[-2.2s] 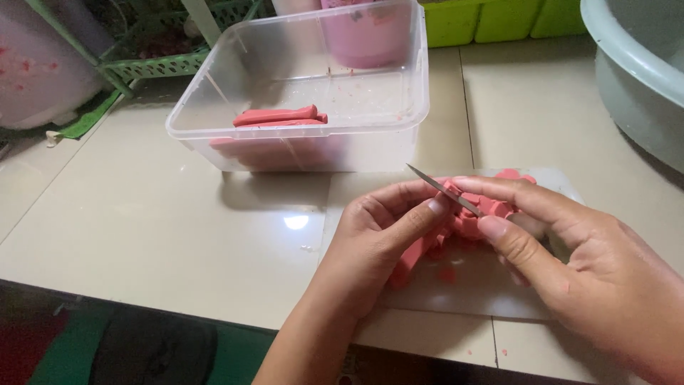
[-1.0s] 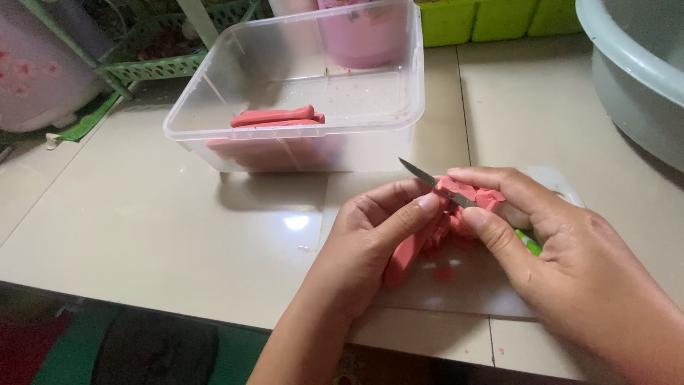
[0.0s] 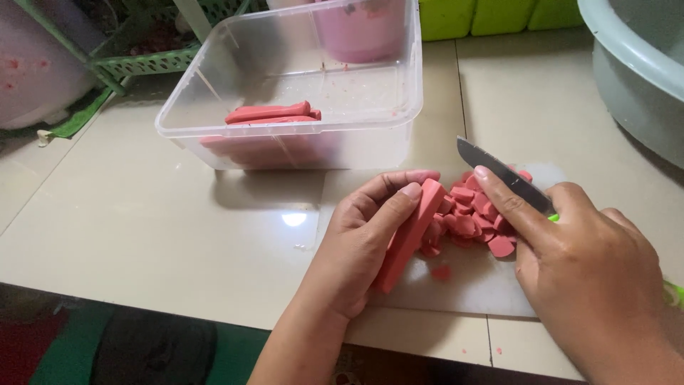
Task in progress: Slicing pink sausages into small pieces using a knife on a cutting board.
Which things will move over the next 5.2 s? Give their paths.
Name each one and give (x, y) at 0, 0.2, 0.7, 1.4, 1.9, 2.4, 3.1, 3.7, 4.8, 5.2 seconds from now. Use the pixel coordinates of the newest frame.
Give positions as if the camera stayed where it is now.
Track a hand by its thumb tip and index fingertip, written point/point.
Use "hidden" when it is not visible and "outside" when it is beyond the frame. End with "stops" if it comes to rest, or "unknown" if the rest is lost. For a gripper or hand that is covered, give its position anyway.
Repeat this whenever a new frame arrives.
knife with green handle: (526, 192) (525, 193) (511, 198) (482, 223) (479, 217) (471, 210) (477, 202) (492, 202) (469, 209) (469, 209)
pink sausage: (409, 235) (410, 233) (414, 233) (426, 242) (425, 238) (419, 233) (426, 235) (403, 214) (417, 232) (417, 238)
left hand: (419, 188)/(439, 180) (416, 186)/(434, 178) (431, 191)/(450, 186) (440, 205)/(468, 187) (437, 202)/(462, 181) (429, 193)/(455, 180) (436, 200)/(456, 194) (403, 173)/(416, 166) (436, 195)/(452, 188) (439, 198)/(455, 189)
right hand: (523, 248)/(482, 175) (523, 249)/(481, 177) (512, 216)/(517, 161) (487, 238)/(473, 192) (490, 236)/(466, 188) (475, 228)/(451, 178) (477, 221)/(455, 172) (521, 227)/(484, 178) (483, 222)/(450, 178) (482, 216)/(464, 174)

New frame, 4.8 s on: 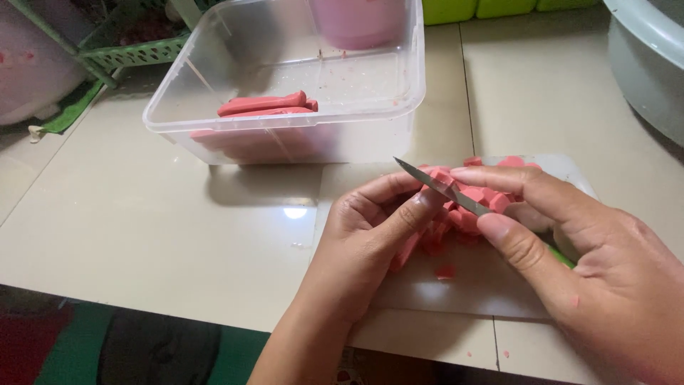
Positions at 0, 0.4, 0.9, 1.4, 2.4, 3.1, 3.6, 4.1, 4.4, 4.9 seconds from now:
knife with green handle: (472, 206) (473, 206) (477, 203) (514, 194) (484, 207) (477, 213) (473, 206) (512, 191) (494, 178) (543, 183)
pink sausage: (417, 232) (417, 238) (425, 238) (411, 224) (421, 234) (420, 235) (422, 235) (416, 220) (417, 217) (427, 232)
left hand: (437, 193)/(454, 184) (440, 196)/(458, 185) (444, 206)/(458, 188) (422, 180)/(439, 169) (442, 195)/(460, 189) (435, 194)/(458, 195) (435, 199)/(449, 207) (419, 183)/(436, 169) (413, 178)/(444, 165) (447, 196)/(456, 186)
right hand: (488, 221)/(452, 173) (487, 214)/(468, 168) (482, 214)/(450, 169) (528, 207)/(498, 163) (500, 218)/(469, 181) (489, 223)/(451, 176) (481, 217)/(450, 173) (518, 204)/(491, 161) (537, 228)/(493, 176) (550, 198)/(543, 155)

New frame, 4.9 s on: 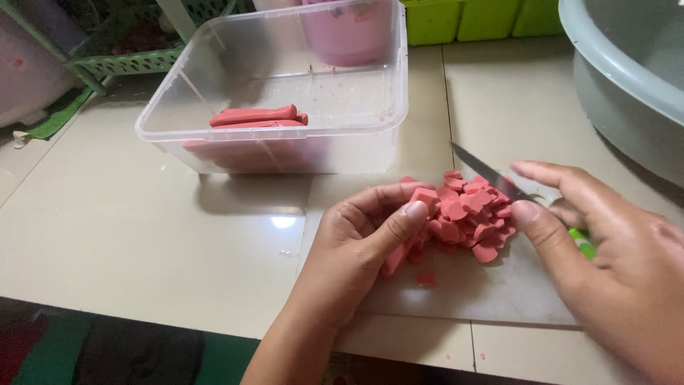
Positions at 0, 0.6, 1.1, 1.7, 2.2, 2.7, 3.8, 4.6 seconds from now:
knife with green handle: (513, 192) (455, 223) (452, 222) (453, 219) (498, 201) (503, 199) (451, 218) (449, 216)
left hand: (425, 203)/(435, 195) (423, 208)/(438, 202) (417, 208)/(434, 203) (421, 212)/(434, 206) (410, 201)/(424, 189) (420, 200)/(440, 189) (426, 207)/(443, 199) (422, 215)/(441, 204)
right hand: (519, 206)/(513, 167) (466, 237)/(423, 198) (463, 238)/(423, 197) (454, 235)/(434, 190) (500, 219)/(477, 173) (552, 249)/(480, 192) (462, 229)/(428, 192) (447, 226)/(435, 184)

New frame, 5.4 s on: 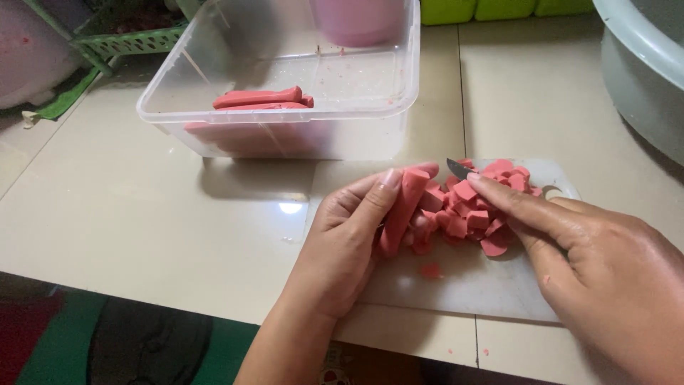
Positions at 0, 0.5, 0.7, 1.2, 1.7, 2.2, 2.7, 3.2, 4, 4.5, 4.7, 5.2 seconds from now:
knife with green handle: (470, 174) (502, 187) (463, 205) (460, 207) (459, 208) (456, 209) (457, 205) (504, 191) (465, 212) (462, 209) stops
pink sausage: (402, 211) (414, 221) (412, 227) (410, 226) (408, 232) (408, 231) (411, 233) (407, 214) (418, 230) stops
left hand: (395, 172)/(437, 170) (425, 192)/(439, 181) (427, 198)/(445, 189) (426, 194)/(445, 192) (428, 194)/(448, 198) (425, 196)/(447, 193) (428, 203)/(435, 204) (416, 185)/(437, 172) (433, 203)/(450, 190) (428, 202)/(450, 193) (426, 201)/(446, 192) (429, 208)/(438, 208)
right hand: (525, 228)/(471, 179) (518, 202)/(493, 156) (477, 218)/(446, 170) (470, 221)/(427, 178) (468, 222)/(428, 179) (466, 226)/(426, 177) (456, 221)/(438, 175) (518, 206)/(487, 163) (478, 225)/(437, 178) (469, 222)/(433, 180) (473, 220)/(445, 169) (463, 221)/(461, 173)

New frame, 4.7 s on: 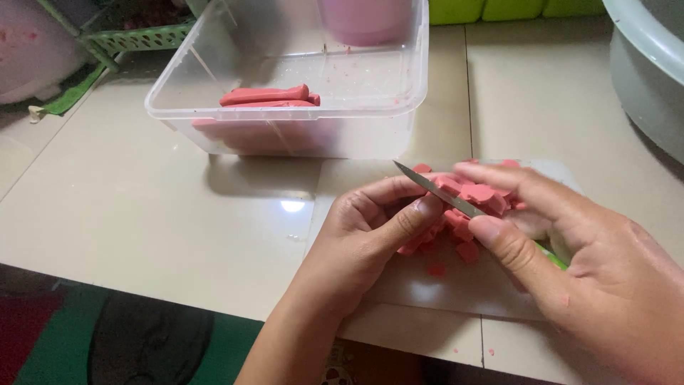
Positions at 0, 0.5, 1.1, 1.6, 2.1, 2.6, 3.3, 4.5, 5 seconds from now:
knife with green handle: (467, 210) (469, 207) (514, 194) (513, 191) (470, 213) (472, 209) (466, 204) (514, 180) (456, 202)
pink sausage: (421, 232) (426, 231) (414, 210) (422, 210) (424, 219) (423, 220) (429, 217) (420, 206) (433, 202)
left hand: (434, 201)/(454, 192) (437, 208)/(445, 208) (419, 185)/(435, 170) (427, 192)/(449, 177) (430, 193)/(454, 200) (430, 195)/(453, 197) (429, 201)/(447, 192) (422, 180)/(443, 171) (438, 200)/(452, 192)
right hand: (481, 220)/(452, 169) (470, 221)/(468, 174) (515, 206)/(493, 163) (531, 212)/(504, 157) (484, 227)/(445, 175) (482, 222)/(443, 177) (472, 221)/(437, 171) (510, 201)/(510, 142) (469, 217)/(426, 181)

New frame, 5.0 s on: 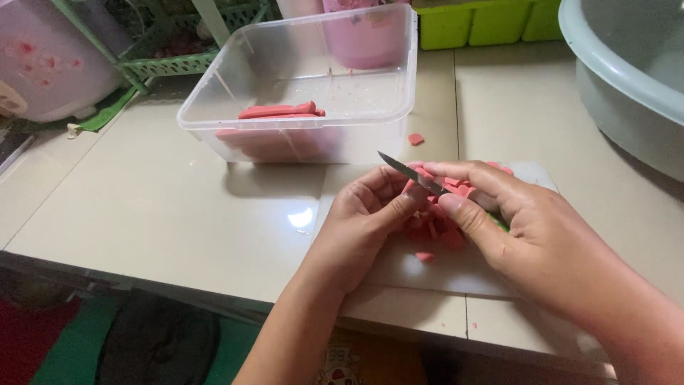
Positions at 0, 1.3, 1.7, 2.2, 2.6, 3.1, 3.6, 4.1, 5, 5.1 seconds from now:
knife with green handle: (438, 190) (444, 186) (473, 186) (475, 171) (440, 197) (440, 199) (434, 195) (435, 191) (473, 168) (493, 181)
pink sausage: (418, 190) (411, 193) (398, 197) (417, 193) (415, 200) (415, 203) (408, 209) (405, 208) (400, 198) (409, 198)
left hand: (422, 187)/(434, 183) (416, 191)/(432, 175) (391, 169)/(419, 165) (421, 192)/(435, 175) (421, 195)/(434, 201) (419, 192)/(433, 196) (414, 195)/(430, 188) (413, 194)/(429, 192) (401, 182)/(412, 161) (410, 191)/(416, 158)
right hand: (447, 201)/(413, 175) (444, 202)/(422, 160) (490, 209)/(463, 164) (487, 189)/(472, 156) (448, 209)/(419, 177) (447, 212)/(416, 179) (436, 210)/(426, 171) (435, 205)/(421, 171) (510, 216)/(477, 173) (511, 207)/(497, 154)

